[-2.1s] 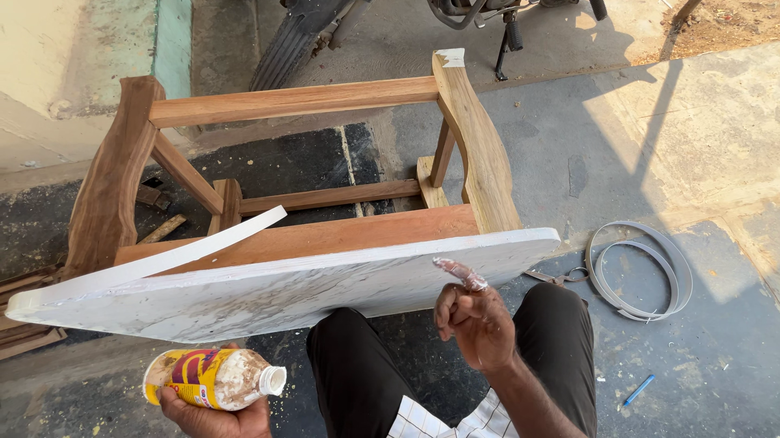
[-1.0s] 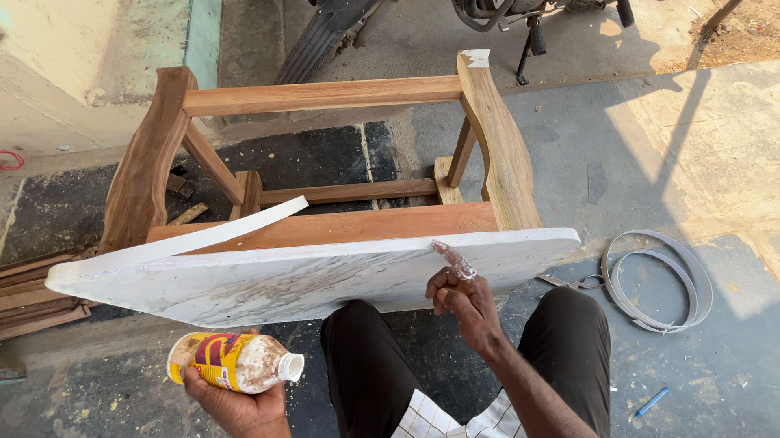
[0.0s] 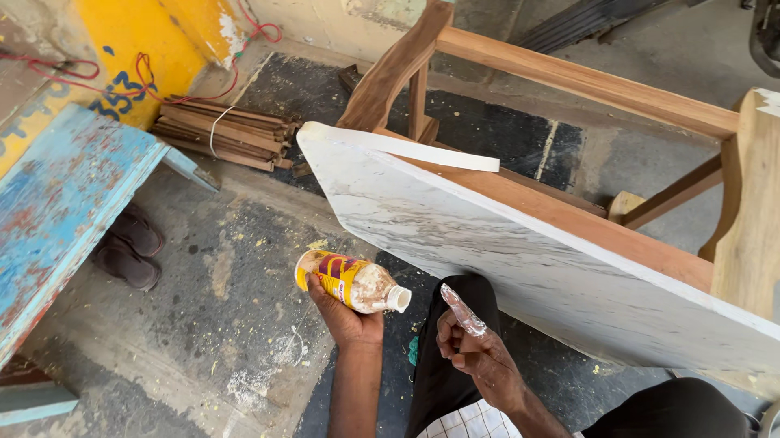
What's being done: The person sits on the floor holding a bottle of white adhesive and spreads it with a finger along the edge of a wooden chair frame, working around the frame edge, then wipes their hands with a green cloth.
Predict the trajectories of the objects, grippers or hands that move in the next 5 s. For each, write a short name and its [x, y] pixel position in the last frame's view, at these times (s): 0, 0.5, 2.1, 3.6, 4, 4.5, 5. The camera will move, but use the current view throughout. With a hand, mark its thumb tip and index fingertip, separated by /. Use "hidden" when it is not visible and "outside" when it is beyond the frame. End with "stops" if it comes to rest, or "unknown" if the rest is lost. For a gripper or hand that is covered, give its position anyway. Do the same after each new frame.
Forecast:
adhesive bottle with yellow label: [350, 281] [334, 288] outside stops
green cloth: [413, 350] [413, 350] [413, 350] [416, 301] [444, 271] [492, 324] [429, 260]
left hand: [305, 278]/[327, 255] [280, 301]/[299, 270] [414, 372]/[387, 344] [373, 281]/[402, 275] [457, 271]/[463, 262] [487, 308]/[480, 321] [431, 250]/[421, 248]
right hand: [456, 359]/[443, 293] [408, 367]/[384, 305] [471, 346]/[461, 289] [480, 371]/[501, 347] [471, 338]/[469, 306] [510, 361]/[516, 364] [478, 383]/[443, 366]

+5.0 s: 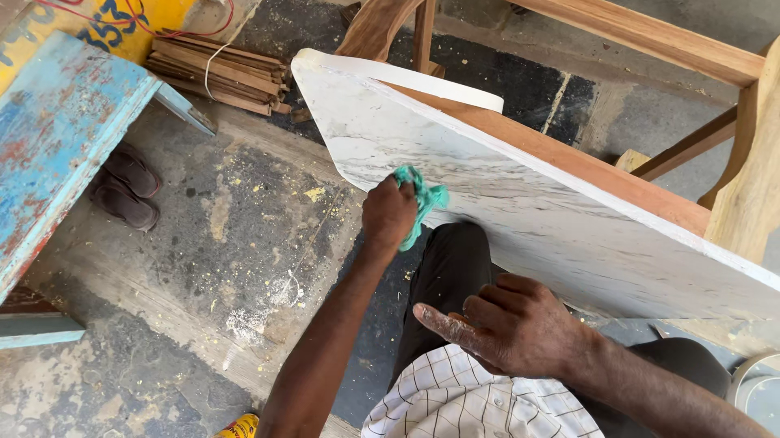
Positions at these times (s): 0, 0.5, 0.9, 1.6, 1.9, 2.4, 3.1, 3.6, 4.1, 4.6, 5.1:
green cloth: [422, 201] [458, 226] [400, 208] [240, 367] hidden hidden hidden hidden hidden outside hidden
left hand: [425, 191]/[414, 189] [460, 217]/[454, 208] [403, 192]/[393, 181] [210, 305]/[230, 355] outside outside outside unknown
right hand: [459, 313]/[425, 293] [457, 295]/[445, 258] [430, 306]/[438, 232] [265, 124]/[279, 148] outside/[56, 111] outside outside outside outside outside unknown

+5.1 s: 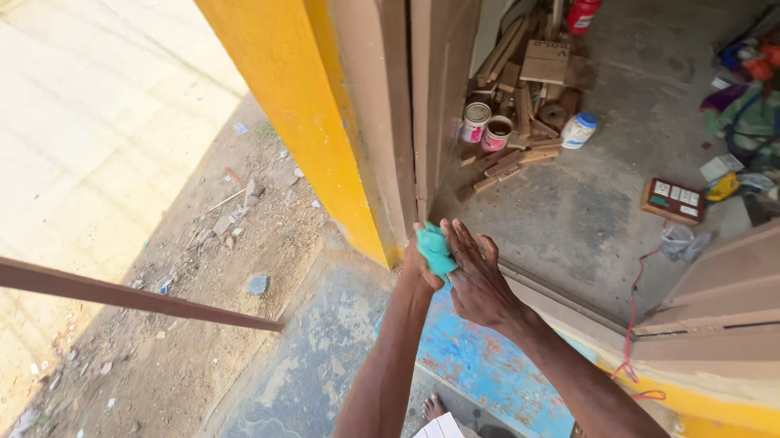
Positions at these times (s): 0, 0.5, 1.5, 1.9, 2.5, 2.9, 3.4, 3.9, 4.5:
green cloth: [435, 251] [520, 294] [565, 292] [607, 371] [567, 357] [551, 352] outside outside outside
left hand: [417, 212]/[446, 221] [528, 276]/[534, 286] [588, 304]/[606, 322] [609, 366]/[609, 340] [559, 332]/[584, 345] [547, 347]/[555, 334] outside/[686, 420] outside/[672, 435] outside
right hand: [455, 276]/[439, 236] [530, 349]/[526, 317] [541, 402]/[556, 347] [575, 396]/[603, 357] [679, 426]/outside [589, 413]/[568, 404] outside/[599, 371] outside/[662, 412] outside

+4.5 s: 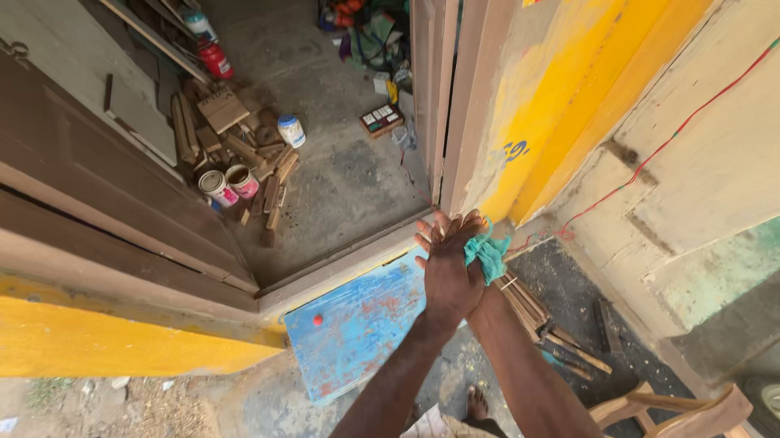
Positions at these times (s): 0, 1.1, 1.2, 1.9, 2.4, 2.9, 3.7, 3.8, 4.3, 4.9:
green cloth: [487, 254] [443, 204] [420, 189] [410, 169] [444, 215] [469, 258] [591, 341] [583, 337] [602, 354] [614, 423]
left hand: [468, 254]/[474, 221] [436, 211]/[414, 165] [410, 183]/[384, 144] [393, 136]/[416, 146] [436, 222]/[437, 210] [444, 238]/[440, 208] [604, 331]/[582, 287] [607, 321]/[588, 302] [636, 405]/[620, 393] [607, 428]/[617, 424]
right hand: [472, 216]/[434, 198] [507, 199]/[456, 174] [500, 222]/[435, 196] [471, 256]/[400, 238] [487, 261]/[454, 220] [508, 273]/[468, 239] [564, 362]/[576, 311] [578, 379]/[580, 335] outside/[579, 407] outside/[598, 395]

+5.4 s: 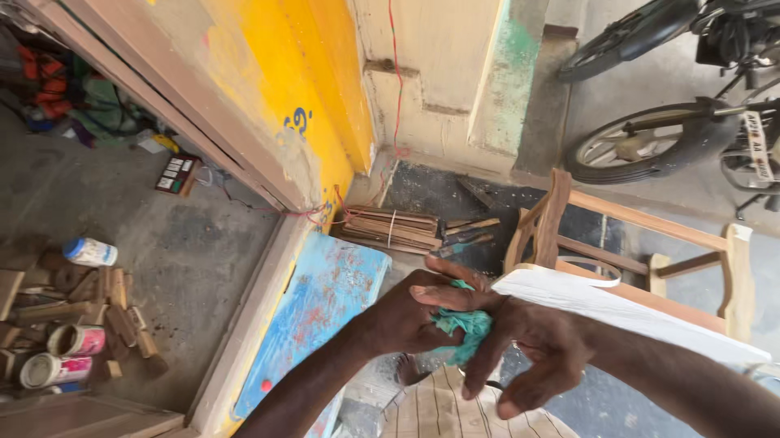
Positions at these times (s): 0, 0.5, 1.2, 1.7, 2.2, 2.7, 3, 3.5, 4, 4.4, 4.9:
green cloth: [462, 327] [446, 203] [453, 228] [465, 242] [469, 247] [449, 154] [504, 220] [486, 211] [398, 156] [449, 216] [469, 227]
left hand: [452, 336]/[469, 304] [453, 218]/[450, 207] [462, 241]/[460, 225] [467, 259]/[471, 245] [463, 255]/[431, 185] [441, 165]/[441, 137] [466, 216]/[446, 181] [472, 215]/[460, 179] [402, 160]/[414, 154] [449, 213]/[452, 210] [456, 218]/[450, 192]
right hand: [509, 412]/[481, 395] [464, 288]/[454, 268] [441, 294]/[441, 214] [445, 302]/[431, 262] [514, 240]/[464, 209] [519, 232]/[455, 221] [513, 213]/[444, 200] [506, 217]/[449, 200] [486, 242]/[440, 217] [444, 256]/[446, 210] [498, 236]/[456, 212]

